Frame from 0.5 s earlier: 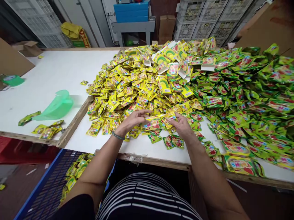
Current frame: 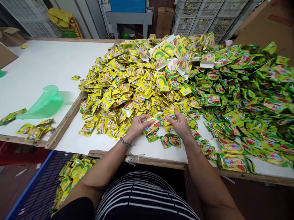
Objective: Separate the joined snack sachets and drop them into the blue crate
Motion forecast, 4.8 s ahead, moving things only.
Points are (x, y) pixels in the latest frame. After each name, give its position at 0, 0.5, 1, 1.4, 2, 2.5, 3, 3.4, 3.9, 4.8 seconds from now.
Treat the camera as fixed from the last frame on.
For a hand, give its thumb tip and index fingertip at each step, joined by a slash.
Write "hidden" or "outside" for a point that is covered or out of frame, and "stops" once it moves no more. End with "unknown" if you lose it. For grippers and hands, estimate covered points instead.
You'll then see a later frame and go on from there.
small yellow-green carton: (152, 125) (153, 129) (153, 128) (151, 127) (150, 124) (150, 129) (152, 128) (151, 129) (150, 129) (149, 131)
yellow snack sachet: (168, 116) (162, 116) hidden hidden hidden hidden hidden hidden hidden hidden
left hand: (156, 121)/(153, 119) (159, 124)/(157, 118) (159, 126)/(157, 120) (157, 122)/(154, 118) (153, 117)/(150, 113) (155, 121)/(149, 115) (157, 124)/(156, 117) stops
right hand: (165, 116)/(165, 114) (159, 117)/(162, 117) (159, 118)/(158, 120) (158, 117)/(157, 115) (154, 120)/(152, 119) (154, 120)/(154, 120) (158, 119)/(157, 120) (158, 123)/(157, 123) (158, 122)/(157, 121) (155, 124)/(154, 127)

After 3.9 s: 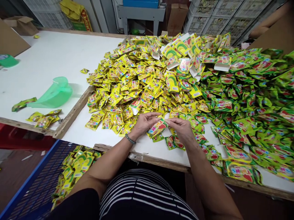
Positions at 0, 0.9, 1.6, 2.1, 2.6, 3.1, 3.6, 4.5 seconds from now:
small yellow-green carton: (136, 105) (136, 105) (132, 108) (139, 115) (138, 116) (160, 113) (162, 108) (163, 123)
green snack sachet: hidden hidden (154, 130) (155, 127) (165, 123) (168, 120) (168, 120) (173, 119)
left hand: (162, 119)/(163, 115) (161, 118)/(162, 117) (127, 111)/(125, 108) (141, 115)/(138, 114) (136, 117)/(134, 107) (165, 120)/(157, 111) (162, 114)/(155, 112) (165, 121)/(165, 120)
right hand: (165, 122)/(164, 121) (162, 124)/(162, 127) (153, 133)/(156, 123) (155, 127)/(155, 123) (163, 124)/(167, 117) (166, 119)/(172, 118) (166, 118)/(172, 117) (173, 116)/(177, 115)

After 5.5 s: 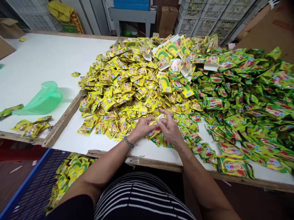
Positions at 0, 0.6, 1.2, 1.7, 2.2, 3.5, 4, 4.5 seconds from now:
small yellow-green carton: (155, 127) (154, 124) (155, 127) (155, 128) (154, 128) (145, 126) hidden hidden
small yellow-green carton: (164, 82) (164, 82) (164, 82) (164, 82) (164, 82) (164, 82) (161, 88) (153, 115)
left hand: (161, 125)/(160, 122) (157, 117)/(155, 114) (159, 121)/(154, 114) (160, 123)/(159, 117) (158, 121)/(159, 117) (146, 116)/(149, 115) (97, 141)/(99, 136) (156, 116)/(151, 111)
right hand: (159, 120)/(161, 110) (160, 120)/(158, 119) (159, 120)/(158, 121) (161, 120)/(160, 120) (161, 123)/(160, 120) (153, 118)/(150, 116) (159, 95)/(161, 88) (166, 120)/(167, 121)

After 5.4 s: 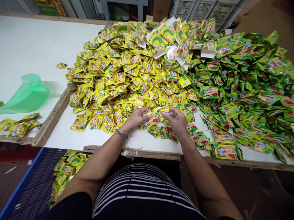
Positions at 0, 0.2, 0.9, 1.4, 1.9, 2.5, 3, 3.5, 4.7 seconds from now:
small yellow-green carton: (151, 119) (149, 122) (146, 118) (148, 118) (147, 116) (150, 111) (149, 117) (151, 119) hidden
green snack sachet: (154, 131) (154, 131) (169, 112) (162, 114) hidden hidden hidden hidden hidden
left hand: (155, 117)/(152, 116) (156, 119)/(154, 115) (151, 115)/(148, 111) (153, 115)/(151, 110) (154, 114)/(151, 108) (153, 108)/(151, 101) (154, 111)/(146, 105) (156, 114)/(151, 107) (100, 136)/(102, 123)
right hand: (162, 113)/(167, 114) (159, 115)/(162, 114) (169, 113)/(172, 112) (161, 115)/(163, 114) (157, 109)/(159, 102) (157, 110)/(156, 108) (156, 112)/(153, 110) (158, 113)/(157, 112) (189, 90)/(192, 90)

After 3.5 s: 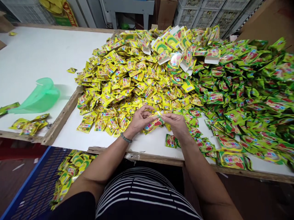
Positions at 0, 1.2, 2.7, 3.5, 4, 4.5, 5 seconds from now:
small yellow-green carton: hidden hidden (140, 98) (142, 144) (139, 143) (142, 139) (142, 133)
small yellow-green carton: hidden hidden (161, 95) (155, 116) stops
small yellow-green carton: hidden hidden (146, 89) (148, 100) stops
green snack sachet: hidden (169, 139) (169, 139) (167, 139) (158, 138) (152, 135) hidden
left hand: (159, 118)/(154, 111) (104, 137)/(106, 125) (140, 101)/(137, 100) (143, 144)/(141, 136) (140, 141)/(139, 135) (149, 140)/(148, 137) (146, 132)/(146, 124)
right hand: (161, 117)/(160, 115) (192, 94)/(195, 95) (172, 99)/(172, 93) (167, 139)/(173, 139) (158, 142)/(164, 142) (151, 136)/(154, 137) (156, 122)/(163, 121)

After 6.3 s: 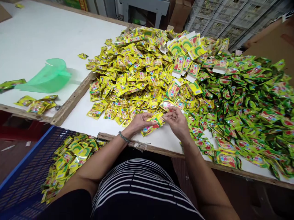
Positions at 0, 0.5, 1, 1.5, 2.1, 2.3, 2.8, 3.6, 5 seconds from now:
small yellow-green carton: (170, 106) (170, 106) (170, 106) (170, 106) (170, 106) (170, 106) (164, 110) (154, 127) (157, 127)
left hand: (158, 124)/(156, 117) (156, 117)/(153, 110) (156, 118)/(154, 115) (157, 121)/(152, 114) (155, 117)/(155, 114) (154, 116)/(153, 112) (105, 135)/(106, 122) (157, 125)/(155, 121) (160, 124)/(156, 120)
right hand: (163, 117)/(165, 109) (163, 116)/(165, 111) (160, 120)/(158, 117) (156, 120)/(156, 117) (157, 122)/(154, 117) (153, 122)/(152, 116) (163, 117)/(168, 106) (171, 128)/(167, 122) (178, 130)/(178, 126)

